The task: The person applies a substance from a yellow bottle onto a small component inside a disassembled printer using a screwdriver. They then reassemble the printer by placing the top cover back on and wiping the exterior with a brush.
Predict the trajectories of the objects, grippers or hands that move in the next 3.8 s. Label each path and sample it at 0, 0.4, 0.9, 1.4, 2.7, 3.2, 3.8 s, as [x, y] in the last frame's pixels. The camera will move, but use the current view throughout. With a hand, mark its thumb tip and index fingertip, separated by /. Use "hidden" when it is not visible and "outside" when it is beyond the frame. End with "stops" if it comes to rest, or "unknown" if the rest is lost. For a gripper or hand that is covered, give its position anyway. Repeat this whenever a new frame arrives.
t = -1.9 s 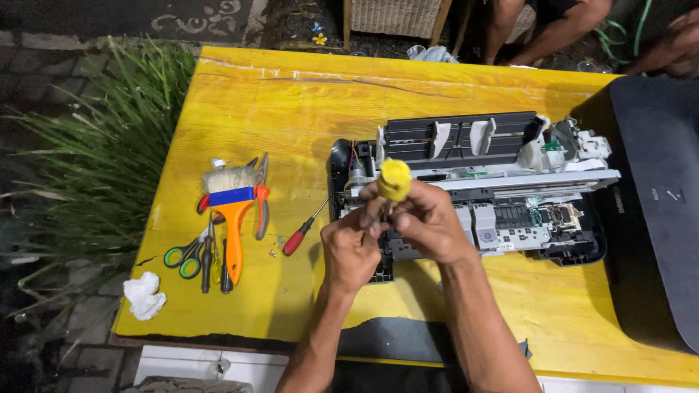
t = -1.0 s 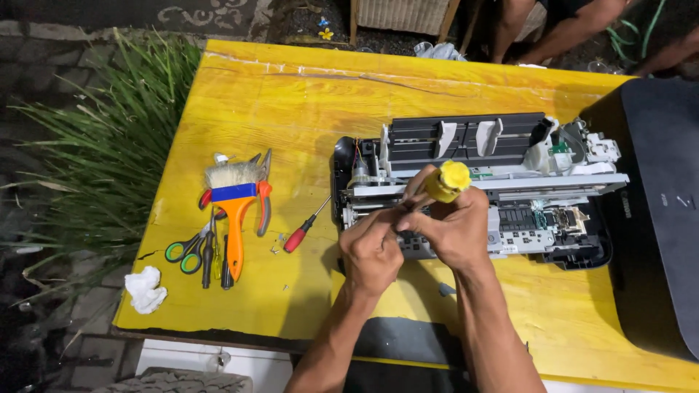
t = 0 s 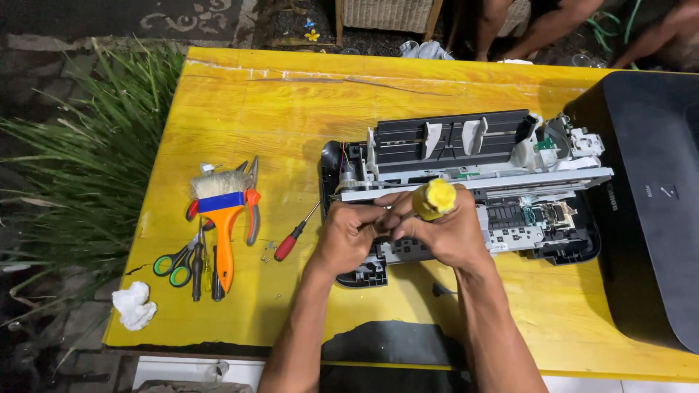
long screwdriver with yellow handle: [430, 203] [388, 197] [474, 243] [459, 246] [501, 303] [538, 297] [492, 243]
left hand: [386, 216]/[403, 224] [368, 232]/[373, 220] [282, 301]/[280, 294] [309, 285]/[304, 271] [332, 289]/[328, 284] [377, 294]/[370, 272] [354, 278]/[357, 263]
right hand: [390, 233]/[399, 232] [369, 226]/[375, 221] [418, 251]/[421, 248] [402, 262]/[426, 259] [412, 296]/[441, 300] [438, 287]/[468, 294] [420, 260]/[424, 260]

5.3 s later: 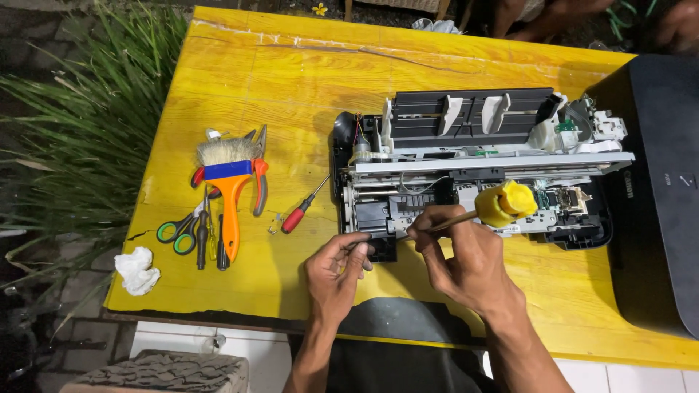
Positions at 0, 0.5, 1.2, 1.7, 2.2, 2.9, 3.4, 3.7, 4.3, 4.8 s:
long screwdriver with yellow handle: [483, 212] [475, 211] [458, 216] [457, 195] [453, 204] [448, 201] [430, 203] [442, 198] [433, 206] [433, 223]
left hand: [361, 248]/[367, 238] [366, 248]/[368, 237] [405, 233]/[402, 245] [398, 236]/[398, 239] [398, 234]/[399, 236] [400, 239]/[391, 235] [400, 238]/[391, 241] [400, 242]/[392, 232] [395, 243]/[393, 234] [405, 244]/[390, 243]
right hand: [418, 230]/[421, 226] [419, 228]/[422, 226] [405, 236]/[405, 231] [403, 232]/[410, 231] [399, 235]/[413, 236] [395, 244]/[395, 232] [395, 250]/[393, 232] [394, 243]/[402, 238] [391, 247]/[401, 238] [382, 255]/[392, 240]

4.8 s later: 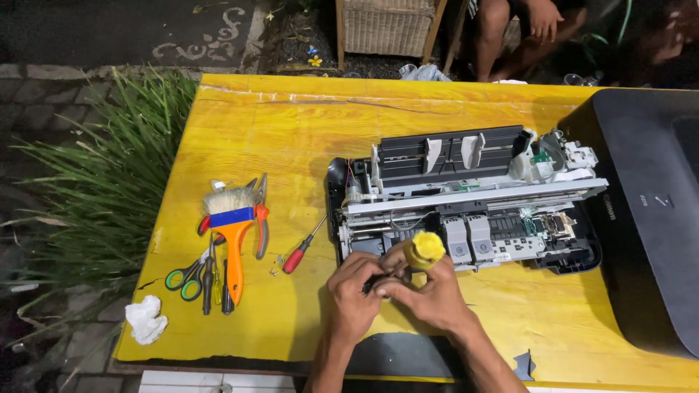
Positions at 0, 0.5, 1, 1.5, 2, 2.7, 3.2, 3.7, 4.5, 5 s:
long screwdriver with yellow handle: [421, 254] [428, 254] [424, 254] [426, 261] [408, 253] [399, 264] [411, 271] [410, 260] [426, 296] [410, 252]
right hand: [375, 289]/[384, 273] [381, 285]/[396, 266] [382, 284]/[390, 272] [388, 283]/[390, 277] [389, 288]/[382, 272] [375, 288]/[384, 274] [382, 283]/[387, 284] [380, 281]/[390, 278] [388, 296]/[388, 291] [397, 277]/[383, 267]

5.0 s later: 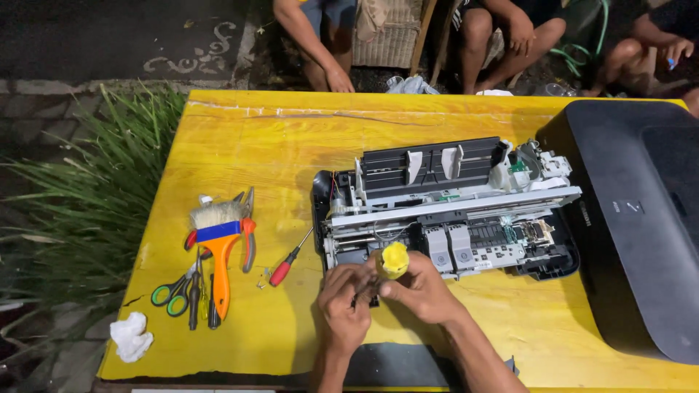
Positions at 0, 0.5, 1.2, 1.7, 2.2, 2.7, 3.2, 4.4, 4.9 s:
long screwdriver with yellow handle: [391, 263] [391, 289] [408, 259] [384, 261] [401, 272] [411, 257] [389, 249] [457, 220] [508, 286]
left hand: [377, 281]/[371, 274] [368, 285]/[371, 287] [368, 288]/[375, 281] [383, 282]/[383, 264] [406, 293]/[404, 267] [407, 262]/[412, 256] [403, 271]/[376, 292] [339, 298]/[335, 283] [374, 306]/[360, 275]
right hand: [378, 288]/[366, 278] [364, 302]/[367, 306] [387, 288]/[376, 296] [370, 283]/[341, 275] [373, 294]/[347, 282] [366, 292]/[374, 292] [384, 272]/[362, 282] [418, 254]/[398, 258] [441, 290]/[425, 289]

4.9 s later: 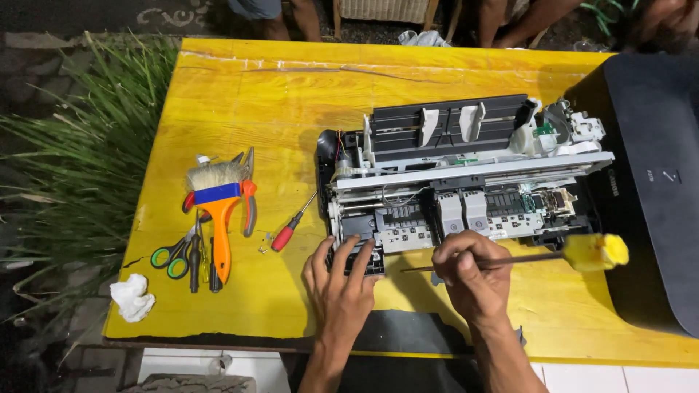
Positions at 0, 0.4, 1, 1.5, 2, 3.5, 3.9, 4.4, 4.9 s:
long screwdriver with yellow handle: [535, 258] [525, 269] [521, 276] [536, 280] [538, 277] [266, 333] [245, 246] [237, 232] [237, 229]
left hand: [382, 273]/[369, 242] [382, 272]/[371, 242] [365, 276]/[357, 250] [365, 248]/[358, 233] [356, 245]/[353, 233] [190, 385]/[261, 313] [254, 303]/[242, 288] [237, 291]/[226, 280] [238, 281]/[229, 275]
right hand: [459, 260]/[441, 258] [460, 260]/[433, 266] [472, 262]/[430, 273] [479, 265]/[440, 273] [483, 261]/[445, 270] [301, 302]/[279, 307] [239, 261]/[237, 262] [241, 264]/[237, 259] [245, 263]/[234, 262]

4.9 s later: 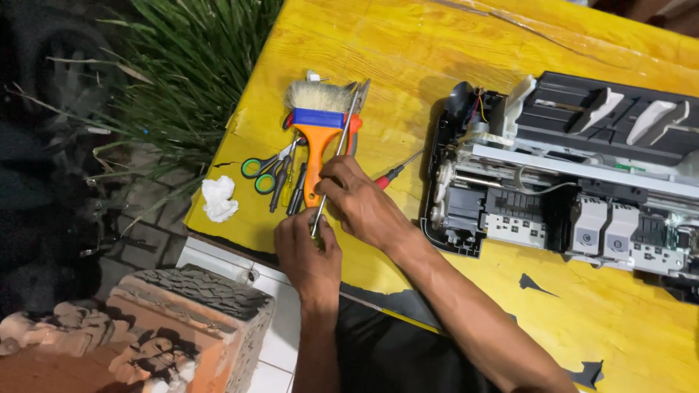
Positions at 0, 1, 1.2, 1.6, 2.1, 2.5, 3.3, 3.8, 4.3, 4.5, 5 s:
long screwdriver with yellow handle: [335, 164] [352, 196] stops
disassembled printer chassis: [584, 180] [584, 180] [591, 183] [587, 183] [589, 186] [592, 187] [603, 188] [616, 187] [625, 189] [640, 187] [640, 187]
grey ink cartridge carriage: [604, 227] [604, 227] [604, 227] [604, 227] [604, 227] [604, 227] [604, 227] [598, 229] [669, 243] [671, 242] [679, 241]
left hand: [319, 217]/[315, 208] [413, 238]/[404, 226] [487, 255]/[469, 213] [483, 249]/[477, 203] [477, 247]/[472, 197] [480, 244]/[471, 196] [482, 247]/[468, 200] [483, 242]/[474, 200] [479, 248]/[472, 202] [551, 258]/[553, 233] [615, 263]/[657, 246]
right hand: [330, 201]/[322, 197] [614, 268]/[616, 262] [621, 273]/[638, 240] [611, 258]/[627, 234] [604, 262]/[618, 241] [597, 255]/[620, 230] [604, 260]/[618, 229] [547, 238]/[618, 212] [628, 248]/[698, 232] [626, 248]/outside [630, 249]/outside

